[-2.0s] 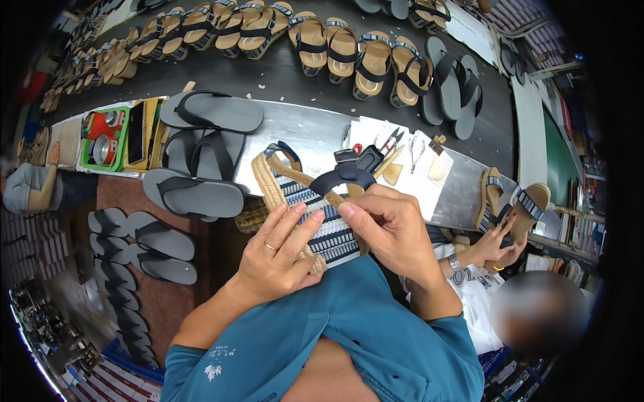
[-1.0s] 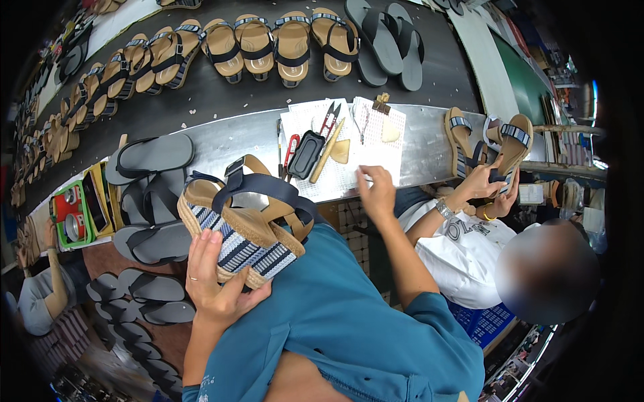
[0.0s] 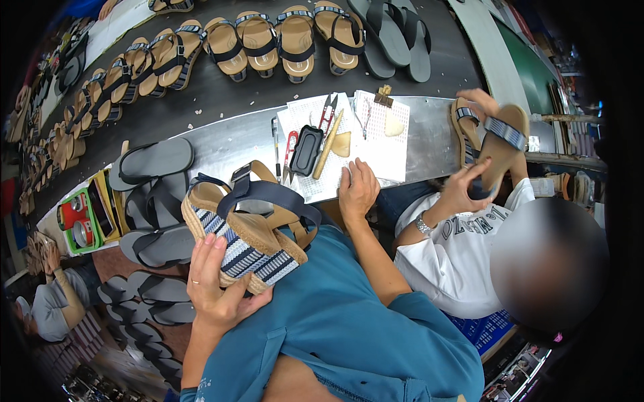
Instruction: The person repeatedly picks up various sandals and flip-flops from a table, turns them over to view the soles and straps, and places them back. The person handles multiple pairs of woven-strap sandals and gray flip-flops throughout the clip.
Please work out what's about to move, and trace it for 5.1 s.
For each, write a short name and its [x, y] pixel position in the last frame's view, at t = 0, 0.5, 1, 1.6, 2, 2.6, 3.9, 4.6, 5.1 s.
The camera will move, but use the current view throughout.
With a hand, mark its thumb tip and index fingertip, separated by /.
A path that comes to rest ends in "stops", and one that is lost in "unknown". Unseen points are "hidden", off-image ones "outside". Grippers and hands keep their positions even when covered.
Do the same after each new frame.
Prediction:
striped wedge sandal with navy straps: [233, 229] [236, 240] [241, 238] [240, 232] [181, 192] [179, 232] [190, 181] [182, 179] [173, 185]
striped wedge sandal with navy straps: [280, 253] [287, 230] [282, 213] [295, 212] [305, 134] [280, 174] [262, 157] [282, 135] [281, 134]
left hand: [263, 279]/[245, 271] [259, 285]/[240, 280] [262, 283]/[242, 279] [266, 281]/[249, 277] [236, 260]/[197, 249] [164, 215]/[212, 203] [200, 213]/[157, 184] [189, 209]/[143, 185] [182, 219]/[134, 191]
right hand: [346, 170]/[351, 165] [348, 164]/[353, 163] [295, 217]/[298, 211] [267, 232]/[271, 220] [293, 159]/[254, 163] [284, 170]/[235, 181] [291, 180]/[296, 120] [308, 168]/[326, 119] [308, 170]/[324, 120]

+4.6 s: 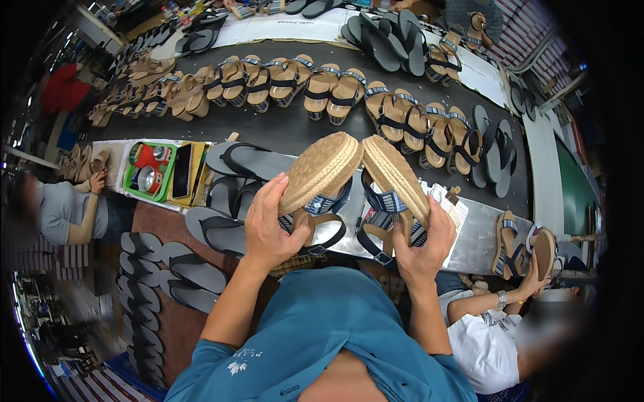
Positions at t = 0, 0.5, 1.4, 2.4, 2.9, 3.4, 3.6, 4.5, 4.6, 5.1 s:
striped wedge sandal with navy straps: [314, 191] [308, 192] [234, 170] [304, 21] [311, 25] stops
striped wedge sandal with navy straps: [392, 196] [392, 196] [288, 155] [324, 18] [334, 28] stops
gray flip-flop with black strap: [480, 149] [480, 149] [480, 149] [480, 149] [480, 149] [480, 149] [480, 149] [545, 131] [558, 127] [466, 171]
gray flip-flop with black strap: [503, 159] [503, 159] [503, 159] [503, 159] [503, 159] [503, 159] [503, 159] [549, 147] [559, 143] [545, 160]
left hand: [301, 217]/[285, 177] [294, 220]/[278, 177] [241, 191]/[264, 165] [325, 207]/[319, 191] [325, 205]/[322, 190] [323, 200]/[321, 193] [336, 207]/[334, 202] [341, 203]/[338, 195] [339, 203]/[336, 196] [420, 242]/[404, 166]
right hand: [402, 226]/[432, 197] [401, 227]/[432, 197] [327, 201]/[327, 189] [315, 23]/[318, 22] [453, 100]/[455, 98] [495, 171]/[494, 171] [498, 171]/[496, 171] [531, 162]/[536, 164] [536, 163]/[540, 164] [467, 196]/[481, 191]

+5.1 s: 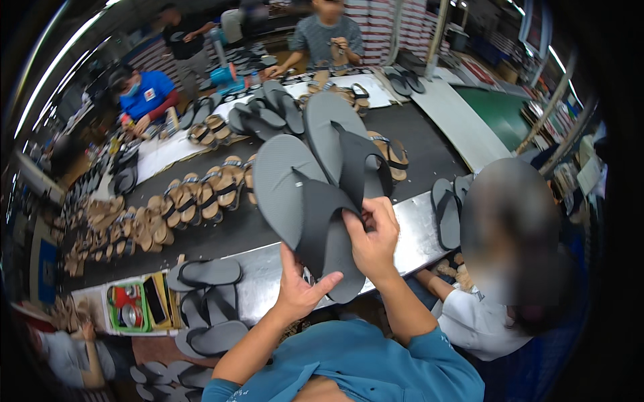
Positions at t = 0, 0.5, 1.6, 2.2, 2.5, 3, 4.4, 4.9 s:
gray flip-flop with black strap: [305, 213] [251, 296] [222, 292] [209, 304] [222, 313] [234, 320] [273, 292] [238, 305]
gray flip-flop with black strap: [347, 161] [301, 279] [296, 287] [301, 280] [294, 272] [263, 295] [308, 268] [283, 293]
left hand: [334, 274]/[289, 228] [250, 322]/[232, 290] [263, 317]/[198, 301] [269, 329]/[179, 319] [226, 326]/[202, 303] [233, 338]/[209, 315] [261, 295]/[259, 289] [238, 312]/[233, 289]
right hand: [344, 219]/[356, 206] [325, 286]/[320, 266] [340, 292]/[320, 280] [351, 291]/[314, 289] [321, 273]/[304, 268] [269, 307]/[267, 275] [327, 267]/[333, 245] [321, 297]/[320, 263]

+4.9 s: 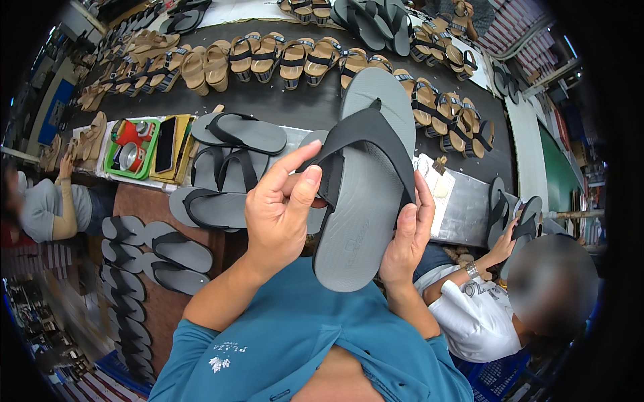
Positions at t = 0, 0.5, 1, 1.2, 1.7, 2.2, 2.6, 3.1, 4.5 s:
gray flip-flop with black strap: [313, 176] [313, 176] [313, 176] [313, 176] [327, 182] [364, 151] [361, 178] [353, 177] [281, 174]
gray flip-flop with black strap: [364, 181] [364, 188] [358, 188] [363, 197] [412, 181] [395, 179] [395, 194] [391, 193] [294, 195]
left hand: [315, 172]/[315, 144] [334, 196]/[319, 169] [326, 184]/[322, 162] [326, 180]/[323, 163] [315, 192]/[303, 181] [321, 185]/[332, 170] [330, 210]/[348, 205] [327, 213]/[342, 209] [293, 192]/[310, 176]
right hand: [413, 206]/[417, 171] [421, 213]/[414, 178] [401, 207]/[398, 179] [385, 204]/[390, 184] [428, 205]/[441, 183] [397, 215]/[396, 191] [380, 220]/[373, 206] [379, 222]/[375, 206] [312, 250]/[325, 201]

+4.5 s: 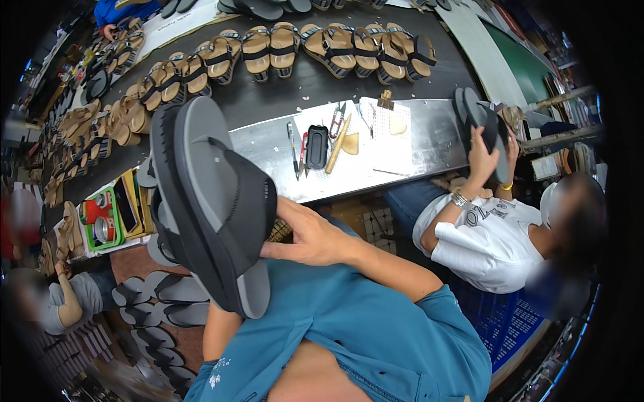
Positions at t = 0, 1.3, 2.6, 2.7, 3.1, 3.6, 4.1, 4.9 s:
gray flip-flop with black strap: [179, 206] [186, 212] [126, 221] [155, 216] [154, 224] [162, 219] [161, 202] [111, 200]
gray flip-flop with black strap: [226, 206] [261, 203] [306, 135] [310, 143] [301, 151] [296, 147] [288, 156] [233, 224]
left hand: [219, 206]/[236, 180] [229, 213]/[242, 183] [151, 281]/[178, 211] [154, 263]/[195, 205] [185, 276]/[206, 213] [194, 261]/[209, 200] [142, 245]/[174, 207] [120, 220]/[127, 190]
right hand: [264, 252]/[259, 198] [337, 126]/[335, 122] [356, 192]/[311, 144] [371, 181]/[311, 159] [363, 208]/[305, 160] [358, 187]/[304, 150] [331, 185]/[299, 163] [379, 139]/[381, 133]

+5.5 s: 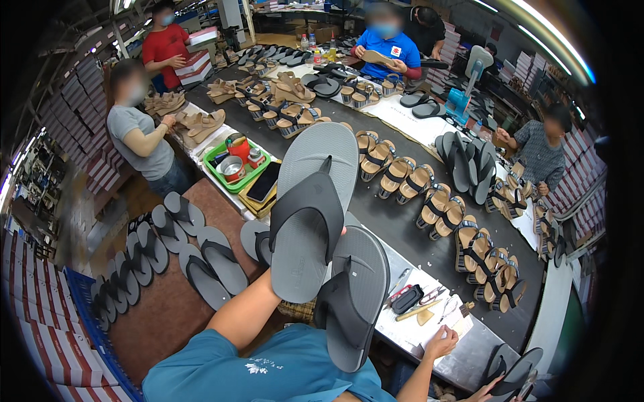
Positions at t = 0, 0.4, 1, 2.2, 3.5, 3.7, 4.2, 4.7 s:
gray flip-flop with black strap: [310, 209] [298, 200] [300, 191] [328, 228] [298, 242] [282, 261] [181, 347] [175, 316]
gray flip-flop with black strap: [354, 296] [349, 294] [350, 295] [422, 265] [367, 239] [344, 244] [206, 322] [187, 300]
left hand: [306, 213]/[307, 217] [300, 214]/[326, 218] [282, 205]/[324, 217] [319, 289]/[307, 227] [264, 254]/[303, 245] [247, 274]/[280, 257] [172, 344]/[185, 326] [176, 331]/[177, 328]
right hand: [443, 329]/[447, 328] [454, 319]/[457, 318] [385, 288]/[397, 279] [383, 312]/[418, 280] [398, 258]/[379, 252] [379, 263]/[360, 252] [222, 336]/[226, 314] [221, 326]/[224, 310]

